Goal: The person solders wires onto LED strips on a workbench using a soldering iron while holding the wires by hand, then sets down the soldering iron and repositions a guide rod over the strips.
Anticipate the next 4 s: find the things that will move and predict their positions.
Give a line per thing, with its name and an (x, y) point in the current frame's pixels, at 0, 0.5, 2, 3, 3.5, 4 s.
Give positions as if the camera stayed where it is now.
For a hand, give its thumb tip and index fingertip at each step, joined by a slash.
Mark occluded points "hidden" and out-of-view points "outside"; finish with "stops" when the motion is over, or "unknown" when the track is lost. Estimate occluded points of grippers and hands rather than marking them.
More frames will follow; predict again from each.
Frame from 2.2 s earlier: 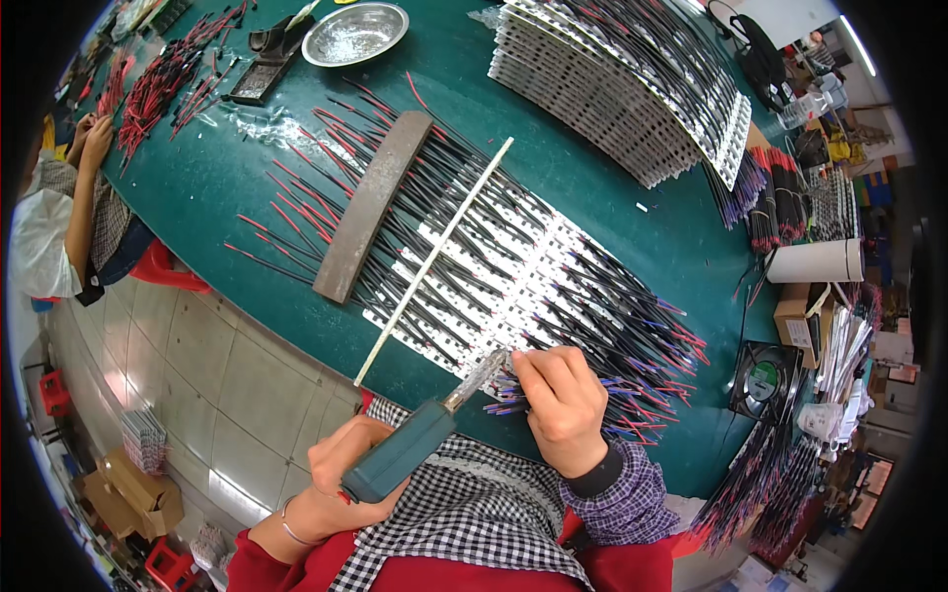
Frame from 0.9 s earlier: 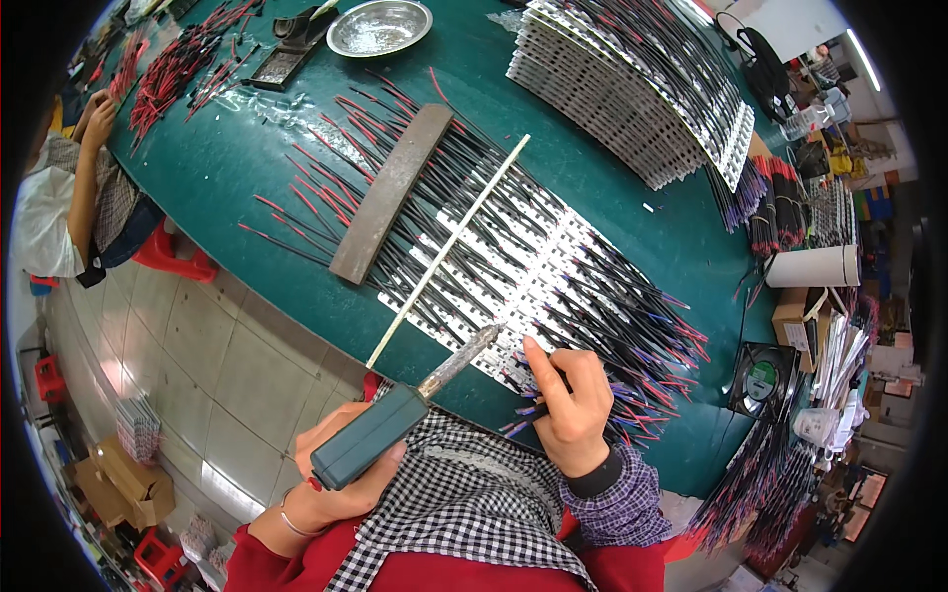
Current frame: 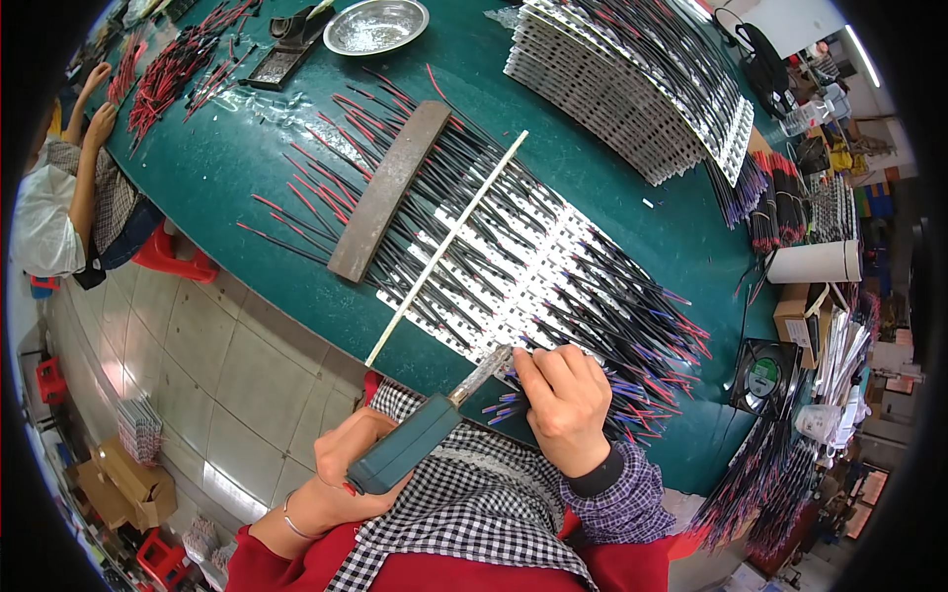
teal soldering gun: (412, 438) (399, 444) (393, 449) (381, 450) (394, 448) (387, 453)
small bunch of purple-tipped black wires: (530, 398) (534, 397) (533, 401) (523, 416) stops
left hand: (413, 453)/(400, 436) (408, 455)/(395, 434) (401, 461)/(392, 439) stops
right hand: (528, 381)/(523, 351) (529, 381)/(523, 350) (535, 390)/(518, 356) (520, 400)/(507, 365) stops

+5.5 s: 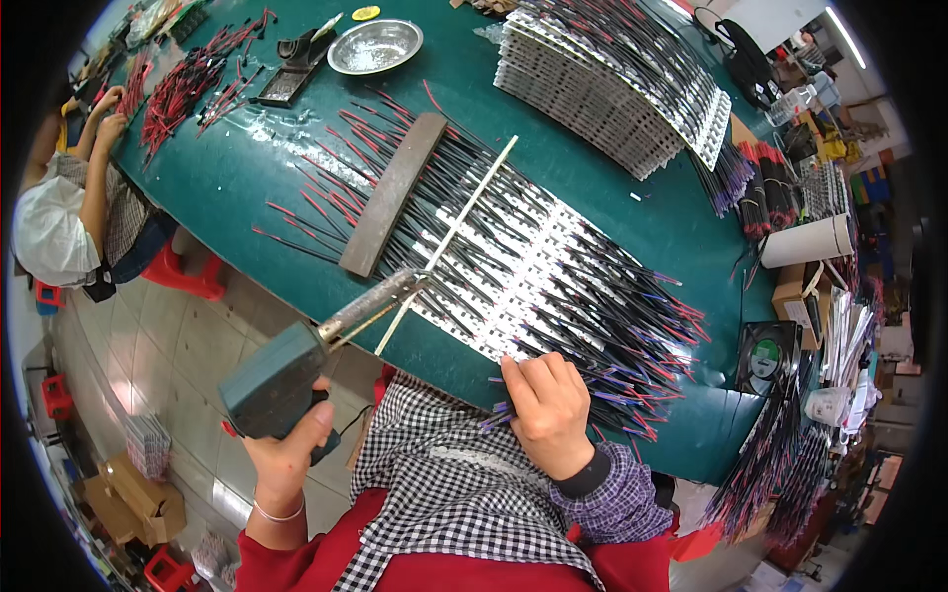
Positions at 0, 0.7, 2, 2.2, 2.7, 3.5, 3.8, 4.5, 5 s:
teal soldering gun: (289, 373) (293, 170) stops
thin white guide rod: (446, 241) (446, 241) (391, 392) (402, 391) (435, 327) (497, 241) (507, 243) (577, 293) (584, 339)
small bunch of purple-tipped black wires: (523, 406) (699, 237) (694, 203) stops
left hand: (322, 409)/(300, 364) (302, 189)/(295, 197) (352, 457)/(352, 427) (369, 454)/(369, 424) (397, 383)/(407, 346) (453, 306)/(463, 288) (468, 318)/(478, 295) (502, 386)/(530, 332) (505, 418)/(532, 373)
right hand: (524, 396)/(507, 358) (674, 230)/(671, 222) (534, 269)/(553, 214) (537, 265)/(554, 213) (532, 268)/(550, 217) (528, 271)/(547, 221) (544, 270)/(555, 224) (716, 281)/(754, 228) (530, 254)/(572, 207)

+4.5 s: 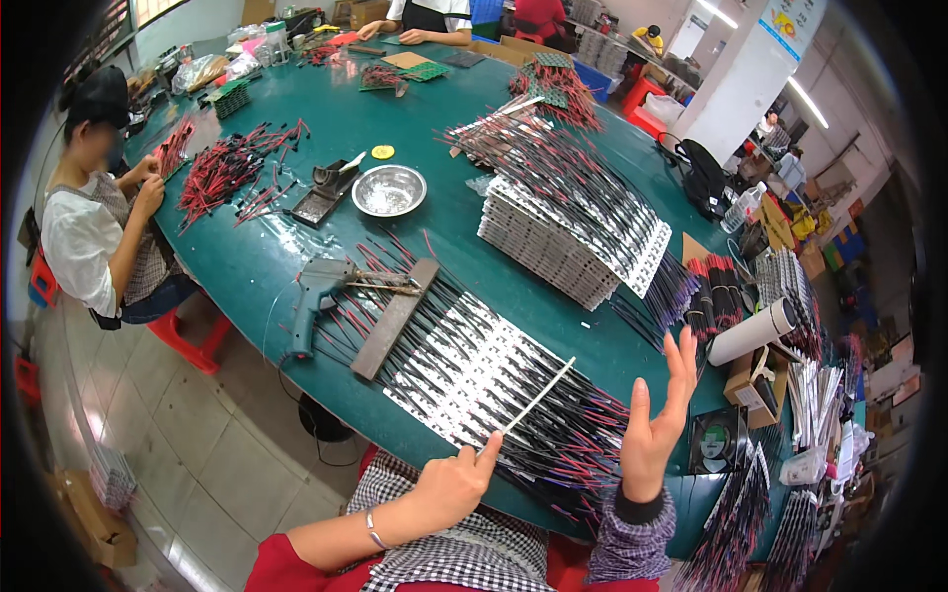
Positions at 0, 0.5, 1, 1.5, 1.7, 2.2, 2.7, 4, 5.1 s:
thin white guide rod: (535, 401) (540, 437) (420, 468) (479, 362) (496, 371) (498, 379) (494, 380) (435, 365) (435, 365)
left hand: (471, 475)/(495, 432) (474, 500)/(496, 463) (334, 503)/(365, 480) (416, 431)/(441, 398) (431, 445)/(467, 405) (437, 459)/(468, 414) (435, 464)/(465, 417) (341, 368)/(340, 341) (311, 332)/(292, 306)
right hand: (641, 381)/(671, 335) (498, 371)/(534, 334) (508, 373)/(532, 340) (516, 382)/(527, 352) (516, 386)/(526, 352) (521, 397)/(513, 355) (516, 393)/(517, 354) (636, 311)/(638, 303) (642, 308)/(646, 303)

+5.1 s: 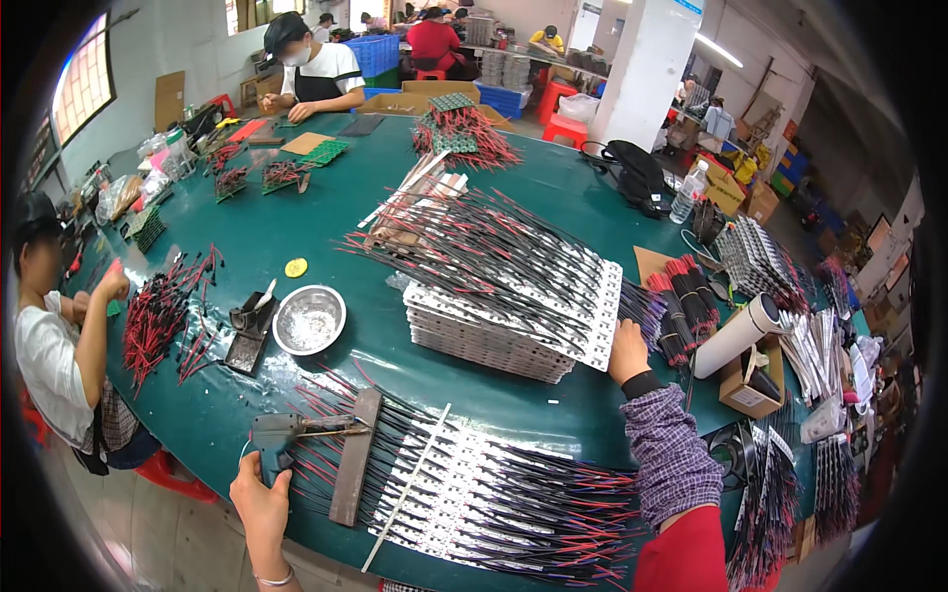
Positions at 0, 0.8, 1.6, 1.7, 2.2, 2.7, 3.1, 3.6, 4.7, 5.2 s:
teal soldering gun: (275, 437) (247, 433) (254, 459) (253, 461) (240, 467) (221, 493) (252, 497) (262, 501) (265, 491) (274, 517)
thick bunch of purple-tipped black wires: (640, 311) (638, 312) (640, 313) (641, 312) (664, 377) (651, 403) (650, 407) (642, 413) (614, 394) (567, 439)
left hand: (282, 476)/(255, 456) (274, 484)/(261, 463) (302, 502)/(287, 478) (303, 505)/(287, 479) (292, 514)/(278, 488) (282, 528)/(269, 496) (279, 530)/(298, 501) (286, 535)/(301, 502) (275, 528)/(292, 503) (291, 557)/(312, 513)
right hand: (607, 340)/(610, 334) (613, 341)/(617, 329) (604, 349)/(608, 338) (607, 352)/(614, 342) (669, 348)/(674, 344) (650, 375)/(645, 380) (651, 376)/(644, 381) (638, 386)/(631, 391) (589, 424)/(594, 424) (517, 438)/(510, 427)

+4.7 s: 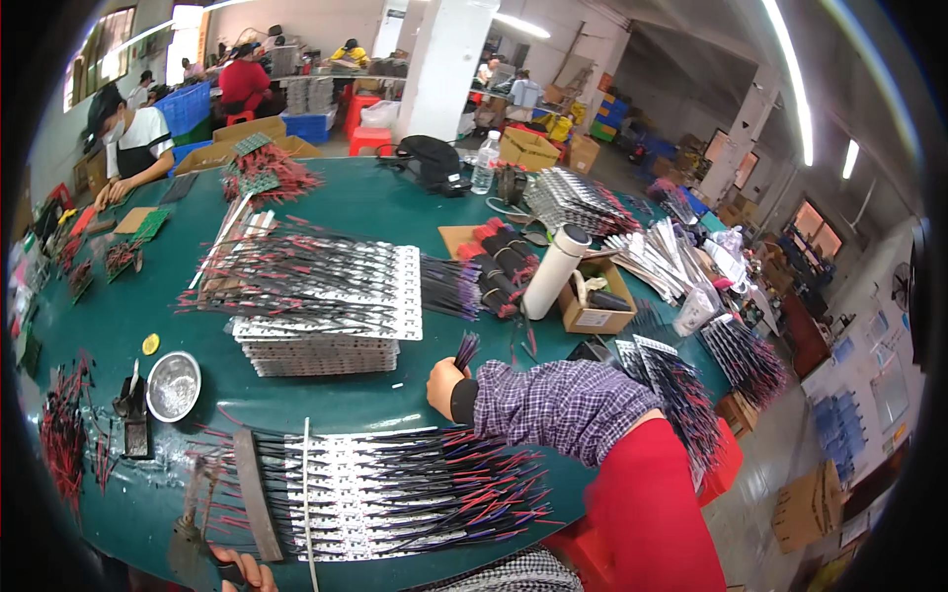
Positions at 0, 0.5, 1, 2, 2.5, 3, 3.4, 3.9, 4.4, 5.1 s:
teal soldering gun: (195, 545) (216, 568) (287, 547) (331, 509) (338, 510) (326, 518) (335, 509) (323, 517) (335, 513) (275, 519)
thick bunch of purple-tipped black wires: (462, 360) (426, 410) (410, 436) stops
left hand: (223, 581)/(225, 554) outside/(243, 555) (320, 569)/(292, 545) (352, 522)/(333, 515) (355, 524)/(334, 516) (347, 528)/(328, 520) (354, 521)/(333, 515) (347, 527)/(327, 522) (353, 524)/(332, 522) (316, 534)/(294, 515)
right hand: (452, 395)/(457, 393) (382, 427)/(371, 419) (395, 447)/(362, 438) (388, 452)/(361, 441) (383, 452)/(362, 441) (379, 453)/(362, 441) (379, 452)/(362, 440) (380, 451)/(361, 439) (382, 451)/(362, 441) (389, 446)/(364, 434)

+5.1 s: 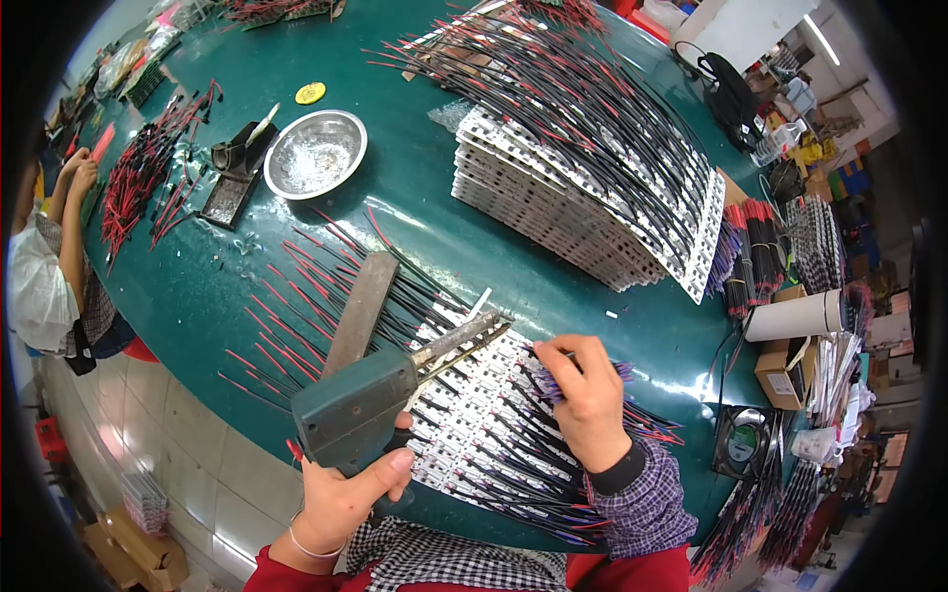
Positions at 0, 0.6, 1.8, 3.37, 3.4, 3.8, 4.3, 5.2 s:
teal soldering gun: (363, 403) (441, 418) (363, 399) (436, 438) (436, 438) (424, 438) (439, 438) (433, 441)
thick bunch of purple-tipped black wires: (587, 377) (582, 376) (596, 398) (580, 393) stops
left hand: (408, 456)/(392, 408) (456, 452)/(440, 432) (396, 456)/(381, 394) (445, 465)/(428, 450) (443, 466)/(427, 450) stops
right hand: (556, 377)/(542, 349) (540, 374)/(532, 353) (563, 387)/(543, 330) (529, 387)/(526, 364) stops

